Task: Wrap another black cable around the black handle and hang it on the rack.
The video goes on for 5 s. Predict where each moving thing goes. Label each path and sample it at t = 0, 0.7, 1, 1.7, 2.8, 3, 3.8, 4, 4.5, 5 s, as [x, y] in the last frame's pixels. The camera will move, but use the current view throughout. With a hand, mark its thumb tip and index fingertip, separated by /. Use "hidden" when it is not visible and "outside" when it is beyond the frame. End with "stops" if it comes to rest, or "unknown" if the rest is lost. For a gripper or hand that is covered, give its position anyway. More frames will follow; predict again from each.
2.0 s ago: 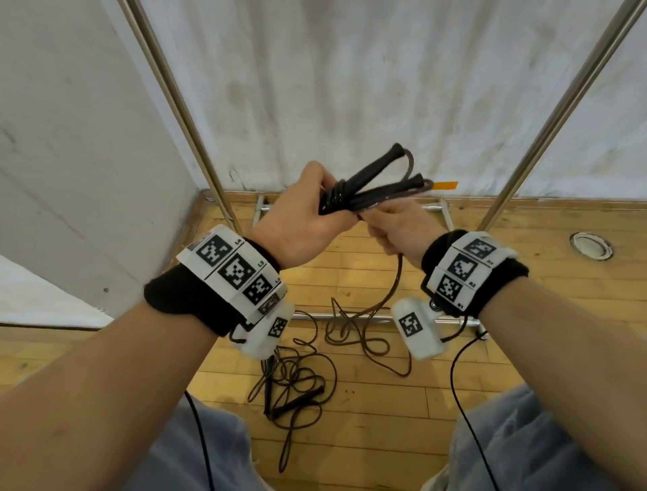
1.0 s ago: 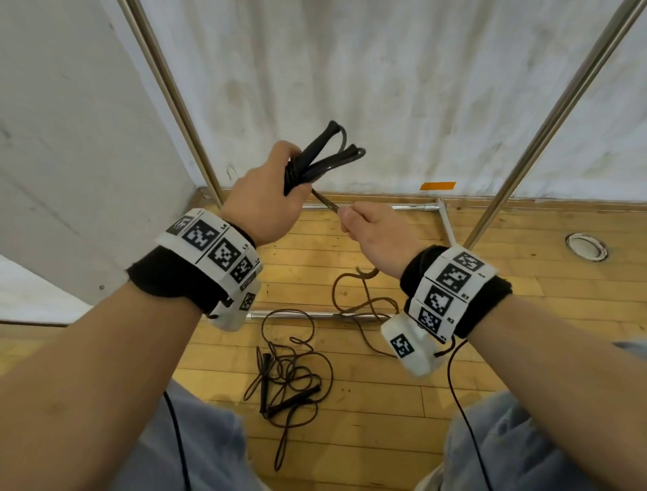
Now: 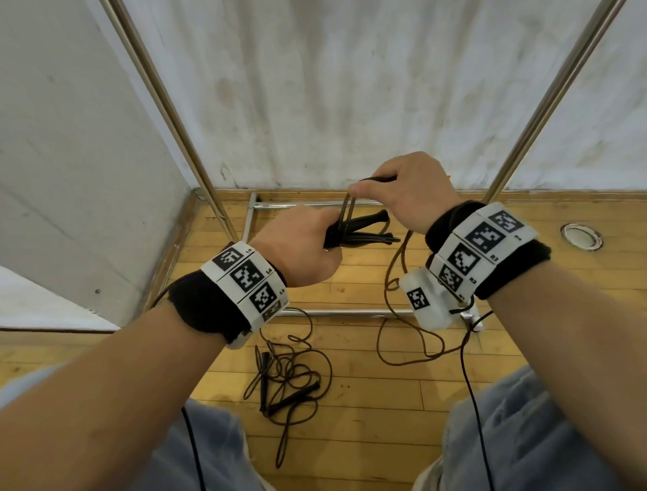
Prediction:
black jump rope: [337, 234] [312, 172] [317, 173] [286, 205] [334, 208] [306, 175] [282, 170] [277, 190] [338, 229] [336, 209]
left hand: [337, 242]/[337, 236] [334, 189]/[320, 185] [333, 188]/[312, 169] [288, 213]/[284, 196] [349, 225]/[336, 216] [331, 184]/[313, 178] [302, 170]/[293, 158] [290, 196]/[281, 179] [363, 243]/[345, 224] [357, 222]/[340, 205]
right hand: [348, 182]/[369, 199] [340, 189]/[329, 205] [333, 207]/[327, 212] [323, 216]/[330, 242] [364, 190]/[355, 198] [338, 196]/[327, 222] [314, 224]/[327, 237] [333, 205]/[345, 229] [351, 169]/[355, 189] [356, 187]/[355, 197]

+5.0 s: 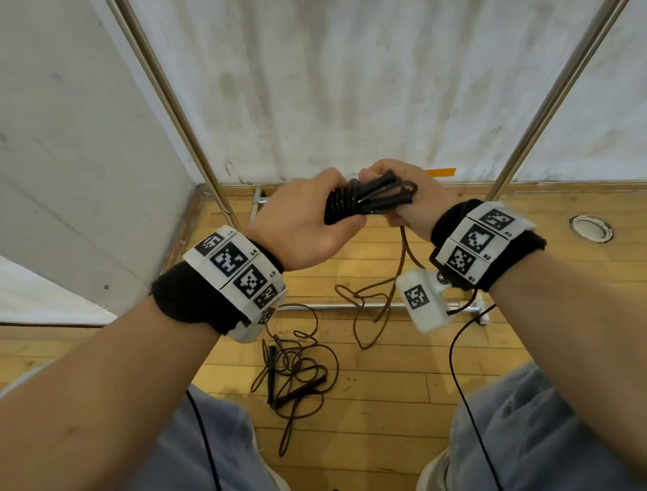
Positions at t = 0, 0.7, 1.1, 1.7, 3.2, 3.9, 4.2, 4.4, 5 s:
black jump rope: [342, 201] [301, 157] [287, 184] [346, 227] [301, 166] [311, 215] [340, 227] [343, 229] [321, 179]
left hand: [363, 215]/[346, 197] [326, 157]/[312, 148] [299, 194]/[286, 177] [370, 238]/[355, 218] [321, 166]/[306, 153] [324, 227]/[322, 211] [374, 245]/[358, 224] [368, 239]/[354, 227] [347, 183]/[333, 168]
right hand: [362, 179]/[362, 189] [329, 200]/[323, 212] [330, 204]/[336, 231] [352, 166]/[372, 194] [327, 203]/[334, 222] [345, 179]/[357, 205] [349, 170]/[359, 199] [350, 170]/[359, 196] [358, 178]/[346, 189]

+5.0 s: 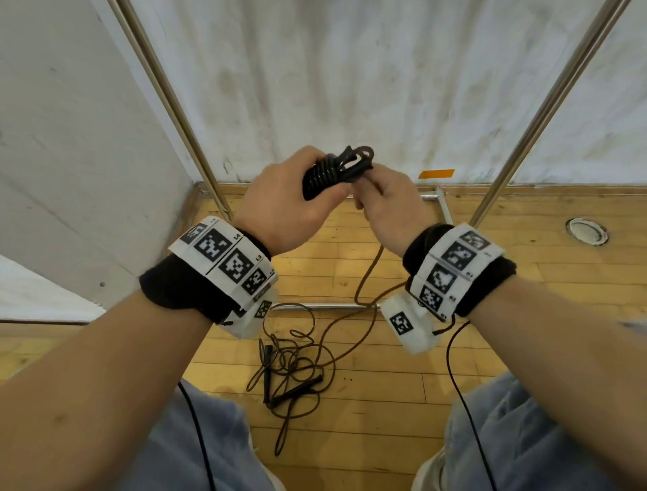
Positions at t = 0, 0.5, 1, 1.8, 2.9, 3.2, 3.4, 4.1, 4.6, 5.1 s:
black jump rope: [319, 178] [304, 175] [318, 224] [334, 198] [323, 232] [331, 223] [335, 208] [312, 187] [320, 198] [326, 193]
left hand: [346, 183]/[332, 167] [325, 176]/[313, 156] [327, 232]/[318, 218] [363, 206]/[353, 195] [350, 245]/[345, 228] [364, 236]/[354, 234] [369, 217]/[359, 217] [340, 182]/[311, 203] [337, 205]/[321, 200] [326, 196]/[326, 204]
right hand: [357, 178]/[345, 189] [339, 198]/[328, 220] [338, 217]/[353, 241] [359, 170]/[347, 182] [332, 210]/[338, 225] [328, 194]/[344, 197] [344, 175]/[345, 192] [332, 210]/[323, 224] [340, 211]/[337, 228] [349, 204]/[339, 219]

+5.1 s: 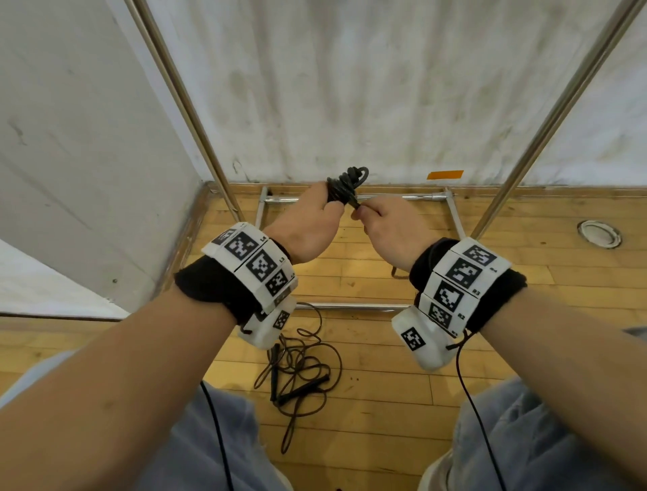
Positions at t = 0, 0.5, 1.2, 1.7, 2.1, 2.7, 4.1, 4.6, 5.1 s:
black jump rope: [337, 192] [335, 191] [345, 188] [326, 182] [342, 185] [319, 175] [341, 183] [332, 178] [343, 182]
left hand: [336, 195]/[336, 203] [356, 208]/[347, 207] [360, 198]/[356, 199] [342, 198]/[337, 189] [348, 192]/[343, 184] [338, 185]/[322, 171] [351, 177]/[348, 180] [355, 175]/[337, 170] [357, 186]/[347, 180]
right hand: [359, 204]/[349, 219] [358, 197]/[357, 217] [372, 195]/[362, 211] [357, 207]/[370, 237] [368, 194]/[370, 215] [356, 199]/[366, 222] [370, 193]/[367, 209] [353, 200]/[359, 212] [371, 190]/[358, 203]

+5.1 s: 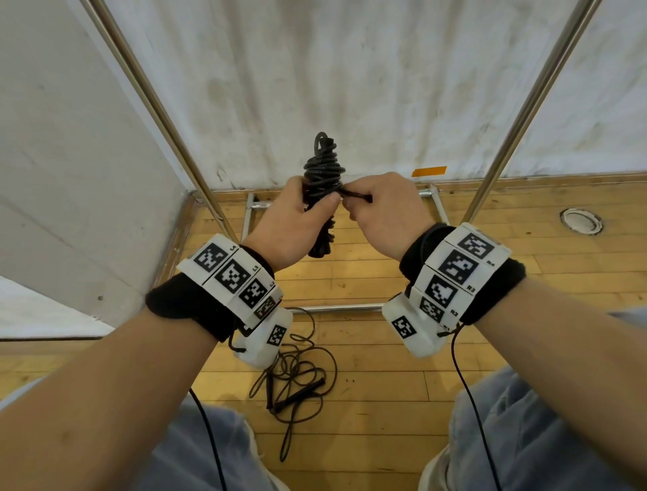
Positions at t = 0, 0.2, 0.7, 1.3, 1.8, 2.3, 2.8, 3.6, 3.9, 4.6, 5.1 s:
black jump rope: [320, 186] [320, 182] [315, 181] [316, 186] [314, 184] [316, 186] [318, 191] [319, 179] [321, 182] [322, 168] [310, 166]
left hand: [334, 189]/[325, 184] [338, 190]/[324, 183] [336, 184]/[316, 181] [352, 214]/[330, 194] [331, 207]/[318, 182] [325, 205]/[332, 196] [328, 210]/[334, 188] [338, 196]/[340, 176] [330, 186]/[335, 178] [322, 161]/[332, 169] [316, 162]/[311, 162]
right hand: [349, 193]/[337, 206] [345, 192]/[336, 209] [334, 193]/[332, 202] [319, 201]/[324, 203] [341, 189]/[333, 177] [333, 196]/[333, 188] [336, 196]/[337, 188] [337, 183]/[337, 181] [341, 183]/[342, 182] [328, 192]/[336, 175] [326, 187]/[319, 184]

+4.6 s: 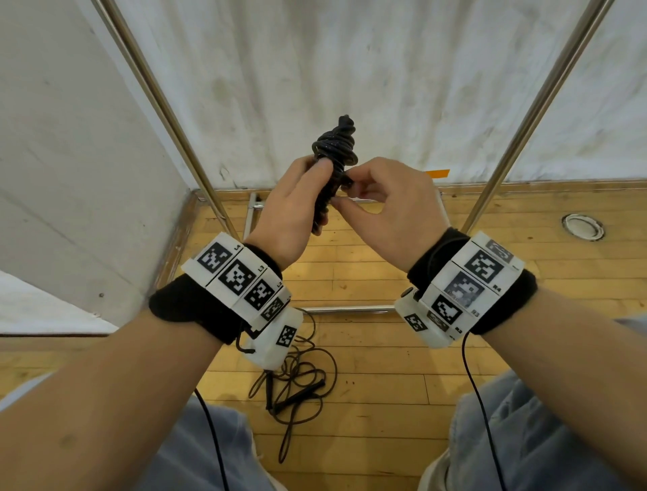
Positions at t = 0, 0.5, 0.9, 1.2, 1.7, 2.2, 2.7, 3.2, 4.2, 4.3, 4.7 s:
black jump rope: [330, 169] [317, 167] [328, 171] [321, 173] [325, 185] [303, 171] [323, 193] [306, 188] [331, 198] [327, 194] [326, 188]
left hand: [330, 162]/[339, 170] [324, 163]/[318, 163] [334, 167]/[325, 154] [324, 165]/[324, 165] [341, 179]/[328, 168] [319, 174]/[319, 167] [343, 189]/[332, 179] [340, 184]/[328, 179] [341, 196]/[331, 166] [343, 186]/[326, 163] [335, 186]/[325, 162]
right hand: [335, 193]/[343, 176] [333, 188]/[326, 185] [358, 177]/[368, 183] [362, 181]/[363, 188] [342, 199]/[330, 211] [361, 186]/[349, 195] [340, 215]/[333, 219] [338, 195]/[335, 211] [361, 204]/[345, 213] [355, 204]/[342, 212] [345, 197]/[339, 207]

